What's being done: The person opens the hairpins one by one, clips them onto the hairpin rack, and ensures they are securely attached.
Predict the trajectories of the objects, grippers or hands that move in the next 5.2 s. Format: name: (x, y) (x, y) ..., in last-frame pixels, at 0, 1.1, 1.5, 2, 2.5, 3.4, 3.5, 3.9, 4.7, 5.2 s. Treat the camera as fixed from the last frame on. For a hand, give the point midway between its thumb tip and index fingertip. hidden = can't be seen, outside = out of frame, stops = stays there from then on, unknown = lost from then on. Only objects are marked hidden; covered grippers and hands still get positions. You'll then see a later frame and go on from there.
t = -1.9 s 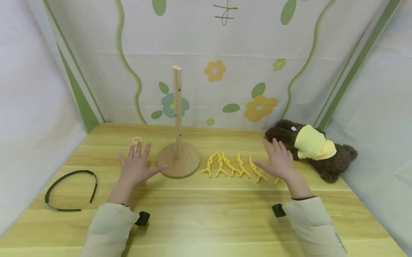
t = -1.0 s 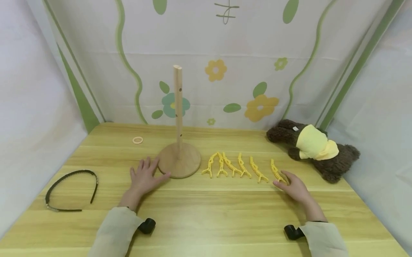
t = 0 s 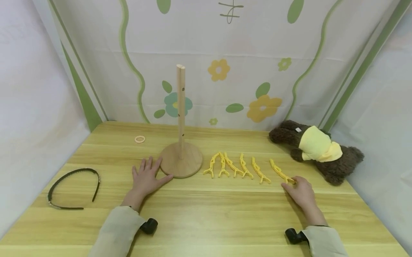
yellow hair clip: (279, 171) (274, 154) (250, 143) (214, 142) (192, 146) (185, 148) stops
right hand: (289, 182) (288, 157) (264, 145) (227, 142) (205, 145) (195, 146) (195, 146) (199, 143) (256, 160) (263, 174)

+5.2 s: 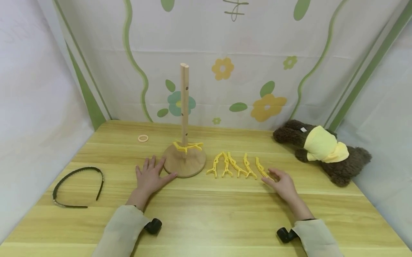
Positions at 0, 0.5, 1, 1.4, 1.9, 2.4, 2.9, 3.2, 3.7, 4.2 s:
yellow hair clip: (261, 169) (263, 169) (268, 168) (266, 154) (241, 144) (207, 139) (187, 140) stops
right hand: (267, 174) (271, 177) (277, 175) (278, 159) (255, 146) (220, 140) (200, 140) (197, 139) (197, 138) (210, 134)

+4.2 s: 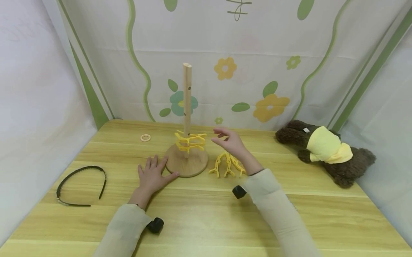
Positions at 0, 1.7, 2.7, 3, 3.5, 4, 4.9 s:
yellow hair clip: hidden (253, 166) (259, 165) (262, 163) (259, 148) (233, 133) (189, 131)
right hand: (212, 134) (261, 173) (270, 171) (277, 167) (275, 151) (249, 135) (204, 130)

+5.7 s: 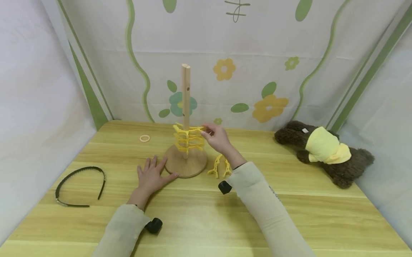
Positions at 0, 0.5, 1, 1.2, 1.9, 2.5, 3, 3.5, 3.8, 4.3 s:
yellow hair clip: (235, 164) (235, 164) (235, 164) (235, 164) (238, 164) (243, 162) (244, 150) (231, 129) (209, 124) (189, 125)
right hand: (200, 129) (223, 133) (241, 163) (240, 168) (243, 171) (250, 168) (257, 152) (245, 130) (224, 123) (203, 123)

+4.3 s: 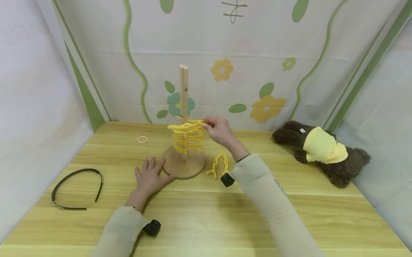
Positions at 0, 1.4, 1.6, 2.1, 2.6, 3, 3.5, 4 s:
yellow hair clip: (226, 165) (226, 165) (226, 165) (226, 165) (227, 165) (230, 164) (233, 163) (240, 156)
right hand: (201, 123) (219, 138) (224, 151) (229, 170) (232, 173) (236, 170) (236, 172) (248, 163)

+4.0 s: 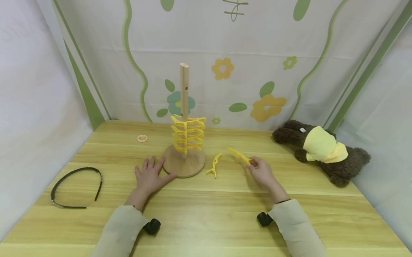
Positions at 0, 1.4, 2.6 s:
yellow hair clip: (240, 156) (202, 109) (186, 110)
right hand: (248, 162) (216, 111) (199, 110)

